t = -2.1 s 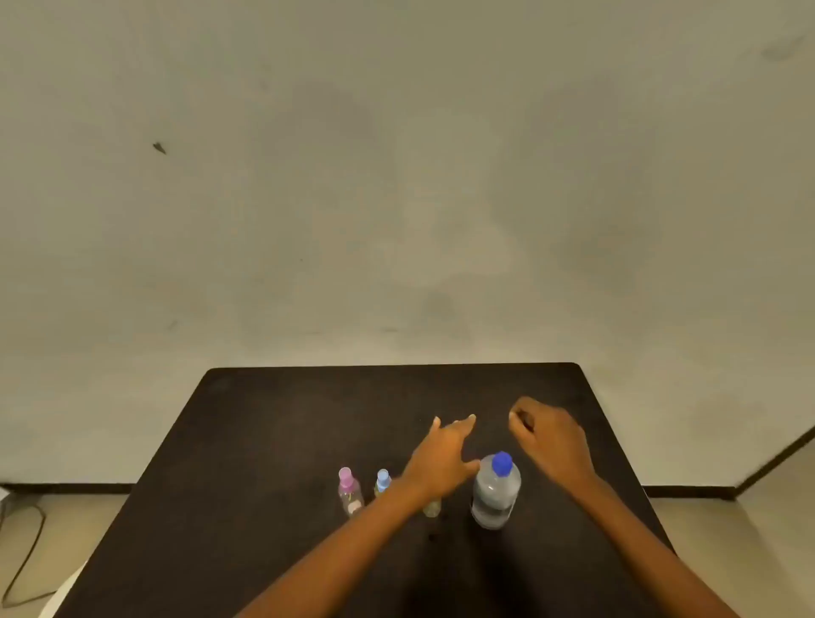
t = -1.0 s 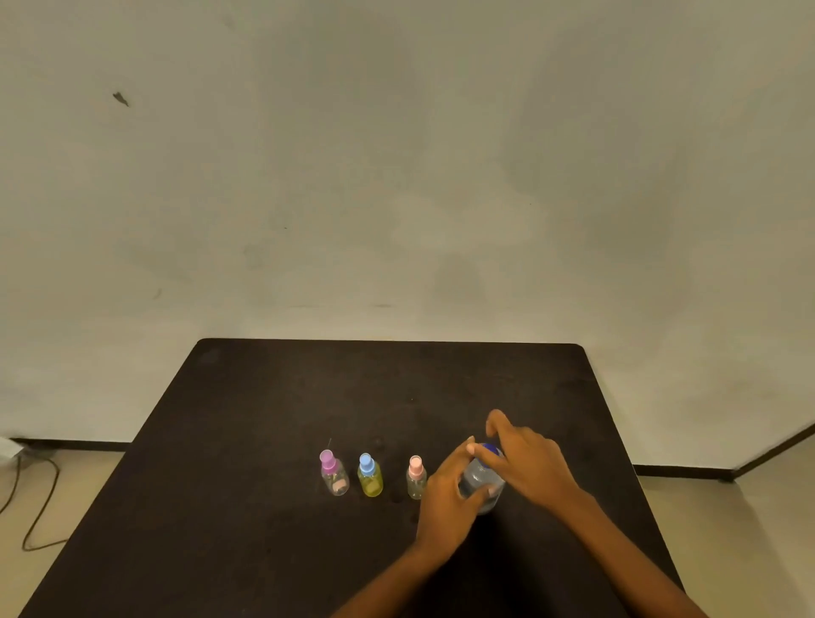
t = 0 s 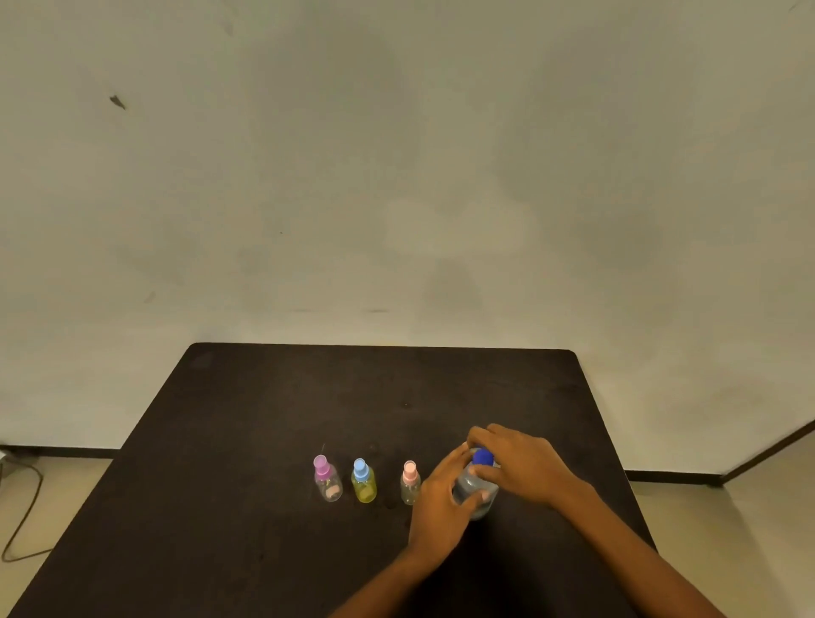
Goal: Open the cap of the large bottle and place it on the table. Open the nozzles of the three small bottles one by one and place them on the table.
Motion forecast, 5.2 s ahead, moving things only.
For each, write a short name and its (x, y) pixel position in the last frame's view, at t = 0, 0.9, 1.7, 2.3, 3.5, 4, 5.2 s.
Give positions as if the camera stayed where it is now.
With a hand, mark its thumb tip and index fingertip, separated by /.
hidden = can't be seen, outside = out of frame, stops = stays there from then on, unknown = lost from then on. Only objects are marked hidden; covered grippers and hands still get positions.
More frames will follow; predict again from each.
dark blue cap: (483, 457) (483, 458) (483, 461) (481, 460) hidden (474, 464) (530, 497)
left hand: (485, 491)/(472, 446) (498, 489)/(476, 446) (486, 490)/(471, 451) (488, 491)/(470, 446) (486, 491)/(469, 446) (488, 491)/(474, 446) (488, 494)/(454, 437)
right hand: (467, 460)/(468, 445) (465, 454)/(473, 446) (468, 462)/(465, 450) (459, 451)/(470, 445) (479, 476)/(461, 446) (492, 493)/(466, 476) (537, 507)/(541, 491)

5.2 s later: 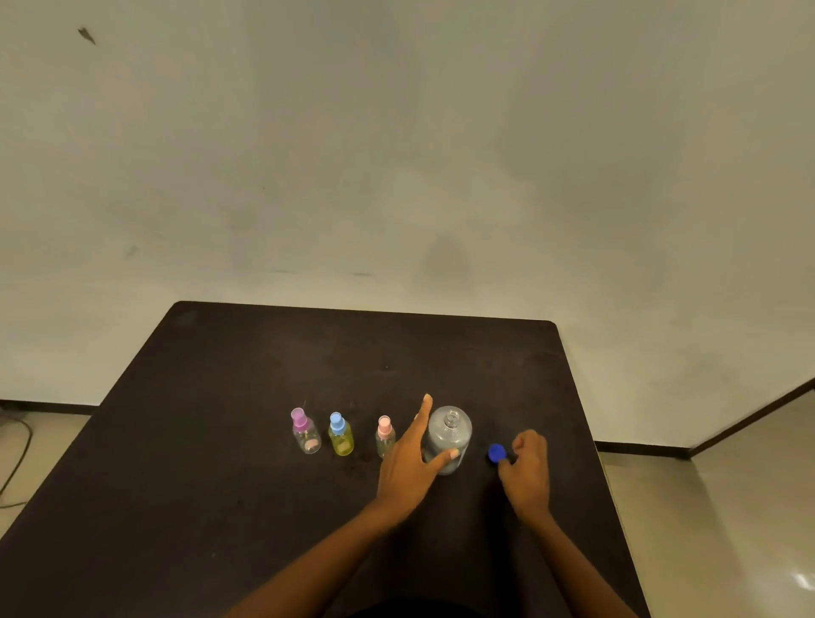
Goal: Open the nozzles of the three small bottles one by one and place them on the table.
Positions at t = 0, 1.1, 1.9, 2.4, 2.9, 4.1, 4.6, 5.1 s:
pink spray nozzle: (385, 424) (375, 405) (383, 363) (360, 378) (350, 377) (348, 395) (348, 389) (349, 376)
small pale tinted bottle: (385, 443) (368, 442) (354, 427) (357, 430) (342, 443) (341, 447) (338, 440) (324, 439)
left hand: (457, 448)/(429, 395) (377, 452)/(380, 433) (371, 407)/(377, 402) (348, 400)/(381, 407) (338, 395)/(378, 425) (345, 403)/(377, 431) (342, 396)/(374, 425) (323, 403)/(363, 430)
right hand: (505, 463)/(510, 449) (358, 419)/(368, 418) (354, 364)/(362, 393) (347, 334)/(375, 365) (328, 381)/(340, 369) (340, 427)/(333, 402) (350, 423)/(332, 397) (360, 399)/(341, 384)

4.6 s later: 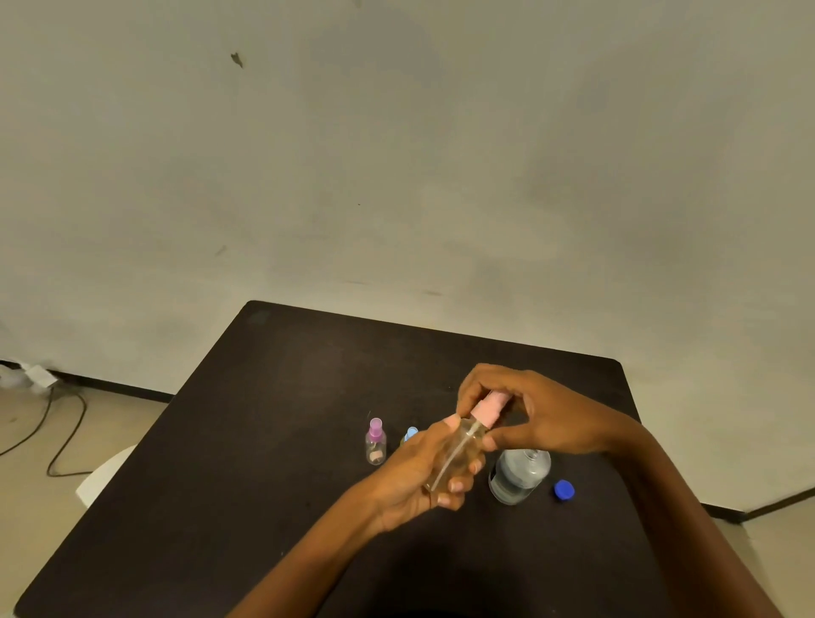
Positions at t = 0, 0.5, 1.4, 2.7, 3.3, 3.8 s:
pink spray nozzle: (490, 408) (486, 397) (284, 518) (298, 469) (305, 469) (305, 469)
light blue spray nozzle: (410, 433) (410, 433) (410, 433) (410, 433) (411, 433) (441, 391)
small pale tinted bottle: (458, 456) (437, 455) (190, 482) (455, 457) (461, 463) (461, 463)
small yellow bottle: (405, 453) (405, 453) (405, 453) (405, 453) (410, 454) (453, 424)
left hand: (466, 413)/(494, 445) (441, 417)/(476, 449) (207, 459)/(222, 462) (309, 482)/(294, 457) (416, 434)/(413, 421) (441, 386)/(445, 383)
right hand: (475, 441)/(459, 413) (481, 419)/(465, 401) (311, 502)/(301, 497) (451, 469)/(462, 455) (409, 505)/(441, 453) (429, 426)/(434, 420)

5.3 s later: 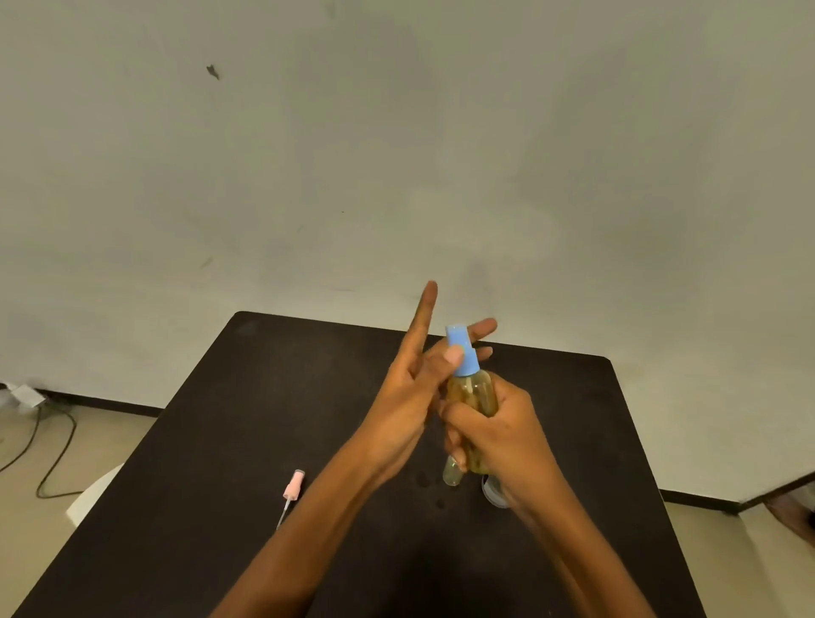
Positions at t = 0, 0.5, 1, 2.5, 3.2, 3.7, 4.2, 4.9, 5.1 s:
light blue spray nozzle: (462, 350) (464, 355) (464, 352) (425, 340) (275, 466) (276, 474) (283, 484) stops
purple spray nozzle: (364, 435) (364, 435) (364, 435) (364, 435) (364, 435) (364, 435) (364, 435) (371, 401) (388, 378)
small yellow bottle: (475, 410) (478, 418) (477, 417) (455, 427) (413, 484) (408, 455) stops
small clear bottle: (363, 456) (363, 456) (363, 456) (363, 456) (363, 456) (363, 456) (363, 456) (394, 438) (412, 424)
left hand: (480, 349)/(451, 283) (502, 365)/(476, 322) (495, 366)/(485, 329) (450, 347)/(439, 317) (276, 475)/(270, 454) (280, 480)/(271, 464) (274, 456)/(262, 452) (381, 407)/(382, 412) (395, 381)/(398, 365)
right hand: (438, 398)/(445, 401) (443, 401)/(443, 399) (441, 404)/(446, 400) (422, 422)/(428, 420) (401, 488)/(405, 464) (404, 464)/(403, 453) (402, 474)/(429, 429) (386, 452)/(400, 422) (386, 439)/(394, 424)

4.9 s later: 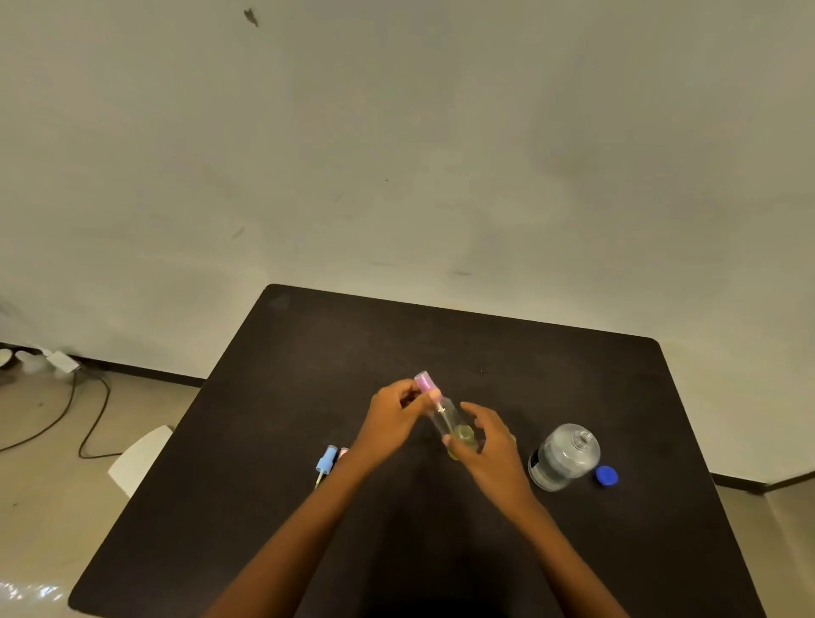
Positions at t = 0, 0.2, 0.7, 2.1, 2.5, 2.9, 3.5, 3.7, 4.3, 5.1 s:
purple spray nozzle: (427, 385) (454, 365) (502, 354) (505, 348) (509, 346) (501, 344) (487, 330) (407, 292) (307, 452) (313, 459)
small clear bottle: (450, 423) (476, 412) (516, 409) (518, 408) (520, 404) (513, 402) (509, 400) (495, 412) (415, 464) (408, 434)
left hand: (438, 392)/(437, 396) (461, 367)/(461, 350) (508, 356)/(513, 322) (521, 355)/(508, 321) (504, 348)/(505, 316) (506, 339)/(492, 304) (499, 333)/(483, 308) (417, 296)/(396, 273) (312, 447)/(310, 445) (301, 441)/(302, 442)
right hand: (444, 438)/(455, 406) (451, 427)/(458, 412) (487, 423)/(486, 417) (486, 417)/(488, 408) (488, 413)/(490, 411) (481, 413)/(484, 409) (478, 412)/(481, 406) (467, 430)/(472, 427) (398, 486)/(405, 458) (399, 452)/(427, 419)

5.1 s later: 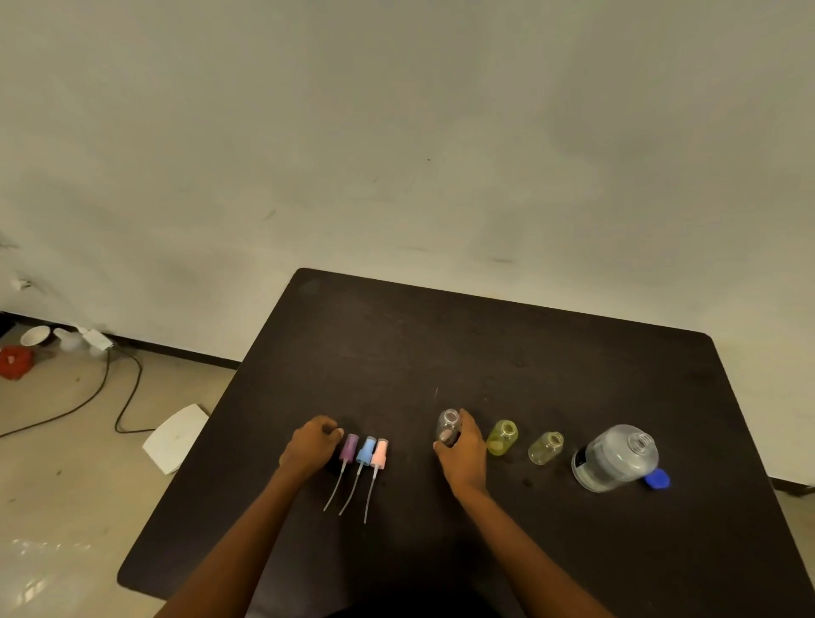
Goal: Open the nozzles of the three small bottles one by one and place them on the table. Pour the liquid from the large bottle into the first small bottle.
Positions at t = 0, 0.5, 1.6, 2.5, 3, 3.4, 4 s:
large clear bottle: (614, 459) (614, 459) (614, 447) outside outside outside outside
small pale tinted bottle: (545, 447) (545, 447) (572, 438) outside outside outside outside
left hand: (337, 430)/(337, 430) (495, 476)/(505, 448) (586, 438)/(572, 415) outside unknown
right hand: (437, 445)/(465, 412) (551, 489)/(544, 482) (594, 461)/(630, 423) outside outside unknown

